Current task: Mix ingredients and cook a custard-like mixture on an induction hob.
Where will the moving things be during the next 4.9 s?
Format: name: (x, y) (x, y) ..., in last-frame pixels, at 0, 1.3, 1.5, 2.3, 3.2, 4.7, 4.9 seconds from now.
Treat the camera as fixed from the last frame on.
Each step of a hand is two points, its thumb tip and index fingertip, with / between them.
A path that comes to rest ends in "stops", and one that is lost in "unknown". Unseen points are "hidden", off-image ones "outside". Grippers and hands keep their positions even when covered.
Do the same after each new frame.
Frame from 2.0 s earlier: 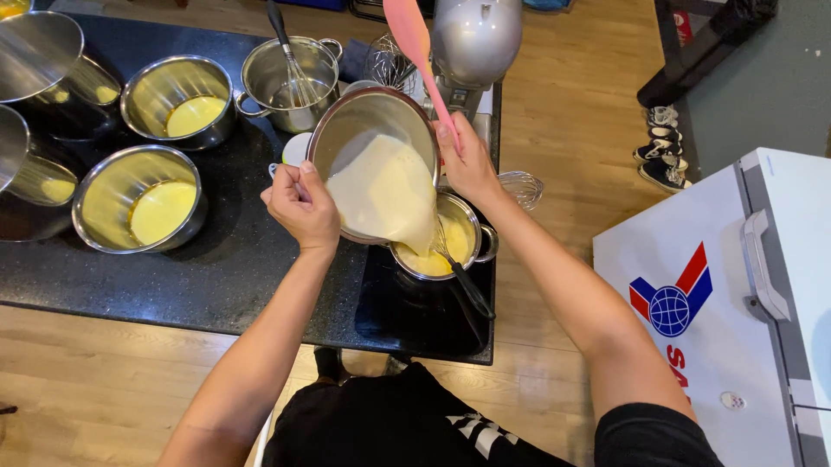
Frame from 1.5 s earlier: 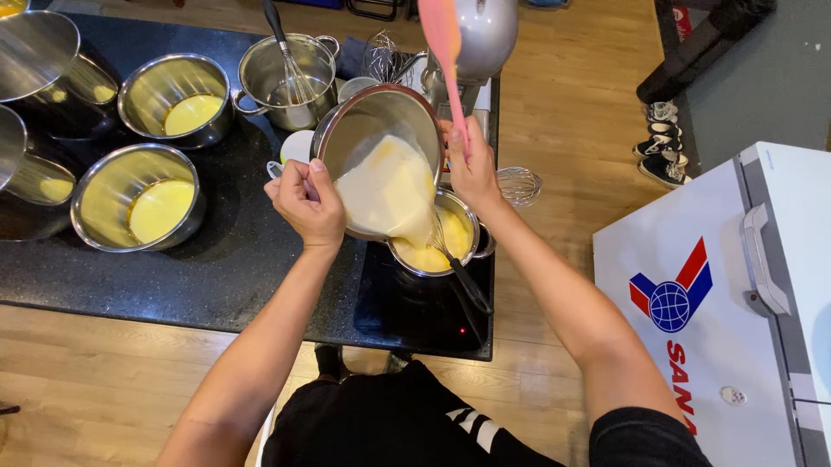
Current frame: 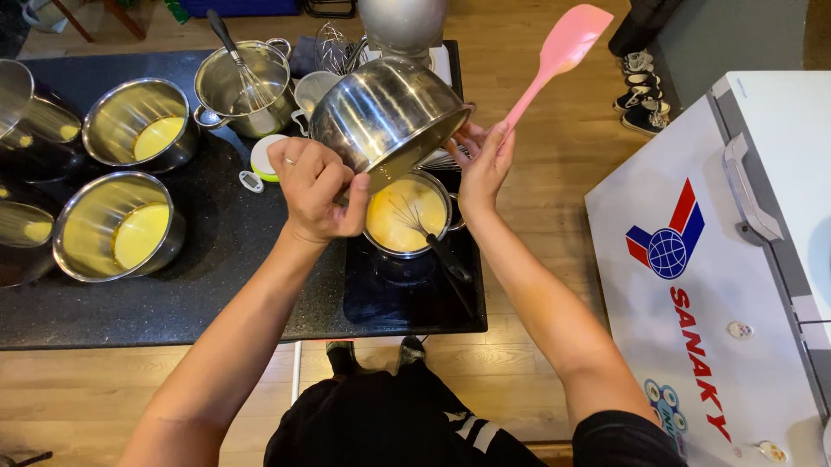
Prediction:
stainless steel mixing bowl: (387, 119) (341, 143) (350, 146) (352, 141) (349, 135) (353, 131) (360, 131)
pink silicone spatula: (544, 75) (406, 141) (380, 165) (342, 135) hidden (359, 64) (325, 154)
left hand: (366, 174)/(344, 183) (295, 100)/(283, 125) (303, 106)/(293, 128) (292, 95)/(286, 120) (279, 104)/(273, 127) (279, 96)/(273, 123) (295, 88)/(288, 116)
right hand: (504, 126)/(485, 132) (441, 152)/(448, 150) (434, 169)/(438, 166) (410, 138)/(401, 133) (324, 232)/(336, 219) (399, 87)/(394, 81) (366, 131)/(352, 129)

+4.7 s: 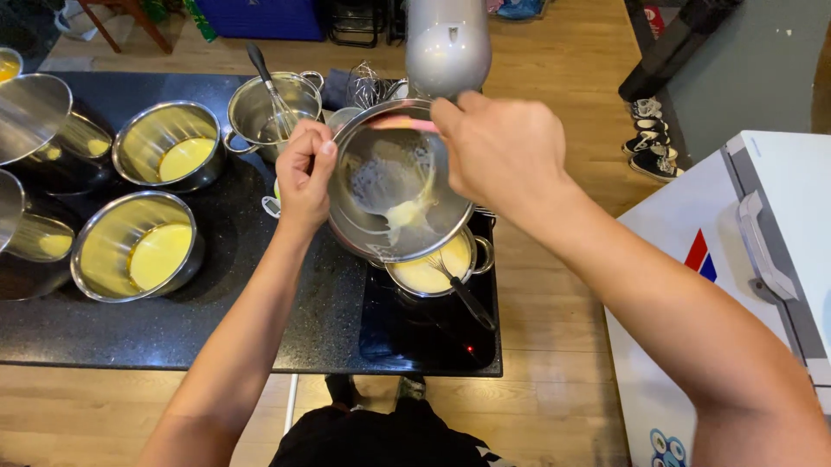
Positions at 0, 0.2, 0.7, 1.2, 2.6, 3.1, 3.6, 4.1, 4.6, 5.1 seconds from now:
stainless steel mixing bowl: (396, 180) (407, 183) (411, 184) (412, 192) (407, 208) (409, 195) (399, 186) (401, 185) (412, 186) (418, 193)
pink silicone spatula: (415, 125) (376, 207) (419, 134) (402, 202) (426, 171) (428, 175) (431, 206) (436, 207) (443, 168) (467, 182)
left hand: (330, 145)/(320, 168) (350, 141)/(338, 164) (360, 142)/(346, 166) (372, 155)/(354, 176) (368, 172)/(353, 195) (373, 151)/(356, 177) (347, 144)/(337, 172) (357, 146)/(341, 176) (371, 141)/(353, 170) (390, 173)/(367, 197)
right hand: (452, 149)/(448, 142) (417, 187)/(403, 185) (459, 145)/(457, 137) (420, 212)/(419, 207) (473, 183)/(470, 179) (471, 193)/(477, 193) (469, 221)/(473, 223) (472, 221)/(476, 220) (478, 200)/(478, 201) (485, 218)/(498, 224)

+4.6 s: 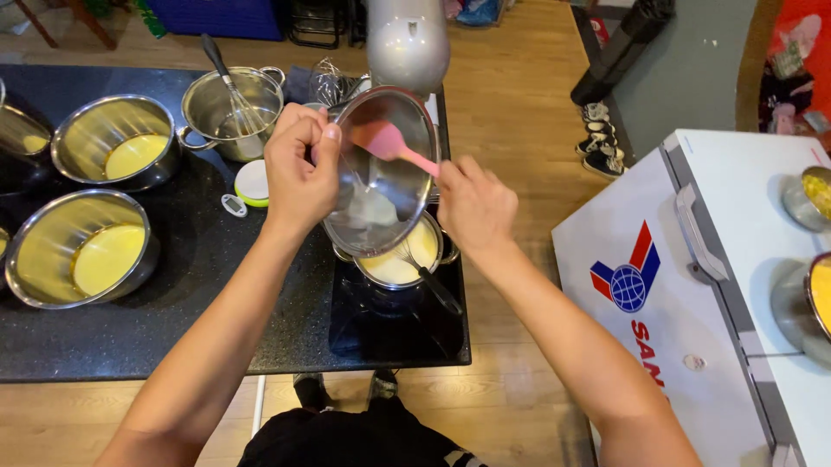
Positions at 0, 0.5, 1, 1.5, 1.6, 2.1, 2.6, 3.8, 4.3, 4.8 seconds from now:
stainless steel mixing bowl: (377, 171) (383, 177) (385, 182) (389, 174) (386, 172) (388, 176) (373, 174) (362, 173) (367, 178) (359, 166)
pink silicone spatula: (406, 154) (430, 168) (426, 183) (414, 216) (413, 223) (413, 199) (421, 229) (420, 233) (414, 191) (431, 226)
left hand: (335, 126)/(318, 156) (354, 157)/(332, 181) (350, 174)/(329, 200) (372, 202)/(355, 216) (376, 211)/(362, 220) (372, 198)/(357, 209) (366, 193)/(351, 204) (367, 187)/(356, 194) (371, 186)/(362, 188) (363, 182)/(354, 186)
right hand: (441, 185)/(441, 186) (448, 202)/(461, 208) (448, 221)/(462, 227) (439, 230)/(443, 227) (438, 235)/(443, 234) (442, 223)/(439, 214) (455, 252)/(455, 247) (454, 252)/(449, 242) (450, 211)/(445, 207) (467, 248)/(479, 248)

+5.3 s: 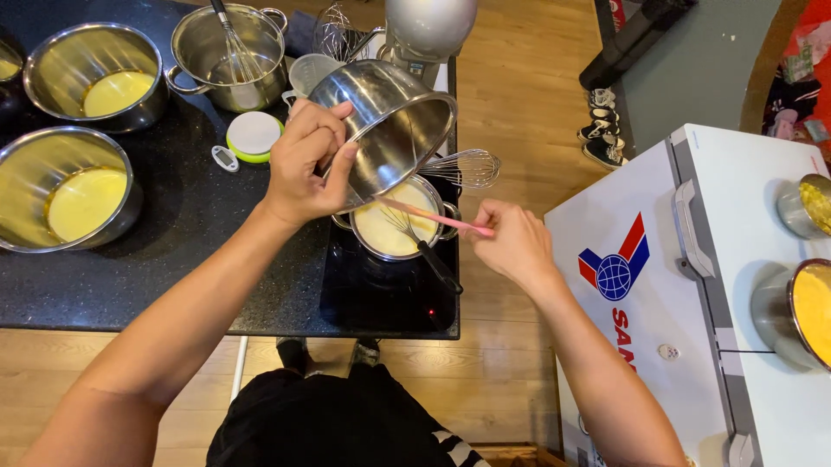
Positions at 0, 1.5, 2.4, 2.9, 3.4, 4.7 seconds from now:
stainless steel mixing bowl: (379, 132) (373, 132) (395, 126) (394, 130) (393, 144) (357, 126)
pink silicone spatula: (428, 215) (421, 230) (436, 205) (426, 203) (415, 161) (461, 189)
left hand: (357, 142)/(327, 164) (338, 125)/(319, 154) (372, 158)/(356, 171) (377, 158)/(361, 171) (367, 133)/(344, 158) (313, 112)/(294, 137)
right hand: (471, 232)/(485, 234) (460, 249)/(479, 250) (481, 216)/(483, 212) (452, 209)/(463, 209) (448, 184)/(449, 175) (492, 215)/(513, 217)

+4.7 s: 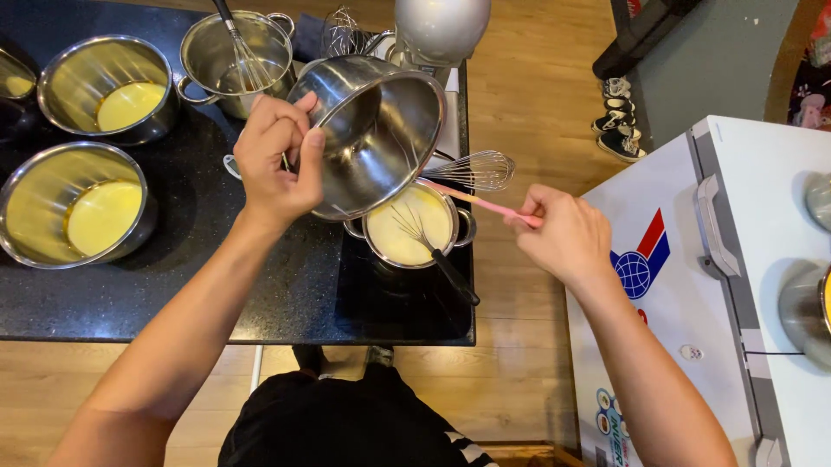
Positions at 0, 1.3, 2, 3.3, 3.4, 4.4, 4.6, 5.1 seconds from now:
stainless steel mixing bowl: (366, 136) (312, 125) (206, 211) (238, 210) stops
pink silicone spatula: (475, 200) (454, 227) (361, 162) (230, 81) stops
black-handled whisk: (436, 254) (436, 254) (436, 254) (436, 254) (436, 254) (436, 254) (432, 228) (453, 226)
left hand: (321, 127)/(303, 152) (233, 118)/(236, 152) (117, 214)/(133, 239) (159, 246)/(154, 254) (168, 241)/(163, 250) (378, 334)/(368, 330) (381, 335)/(371, 330) (373, 305)/(360, 306)
right hand: (508, 223)/(529, 225) (491, 252)/(506, 257) (388, 199)/(403, 208) (312, 282)/(322, 282) (345, 300)/(358, 300) (435, 273)/(457, 259) (458, 221)/(446, 231) (459, 196)/(469, 224)

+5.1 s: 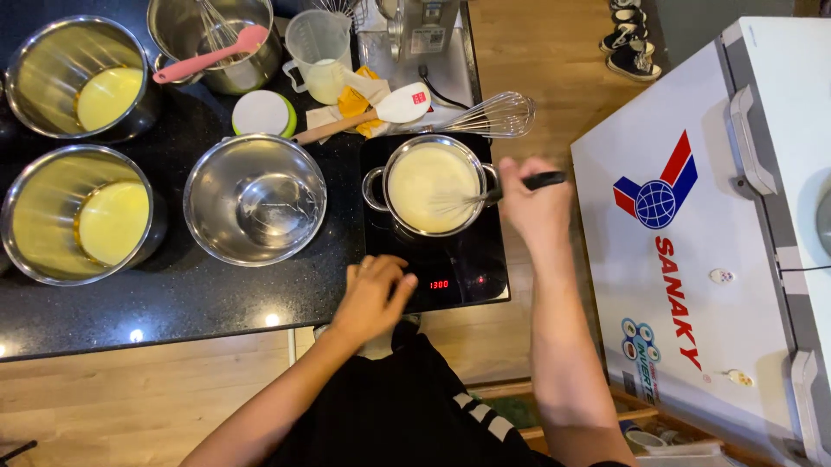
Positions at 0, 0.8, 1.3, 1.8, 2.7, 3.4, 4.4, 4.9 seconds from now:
black-handled whisk: (492, 196) (508, 165) (509, 165) (504, 164) (464, 185) (465, 185) (473, 181) (483, 166)
left hand: (415, 286)/(401, 288) (375, 188)/(384, 206) (441, 314)/(433, 292) (416, 289)/(411, 281) (368, 180)/(372, 206) stops
right hand: (493, 161)/(506, 189) (489, 158)/(507, 170) (492, 155)/(512, 170) (481, 158)/(500, 175) (462, 165)/(479, 176) (464, 169)/(476, 180) (460, 163)/(470, 176) (463, 161)/(480, 174)

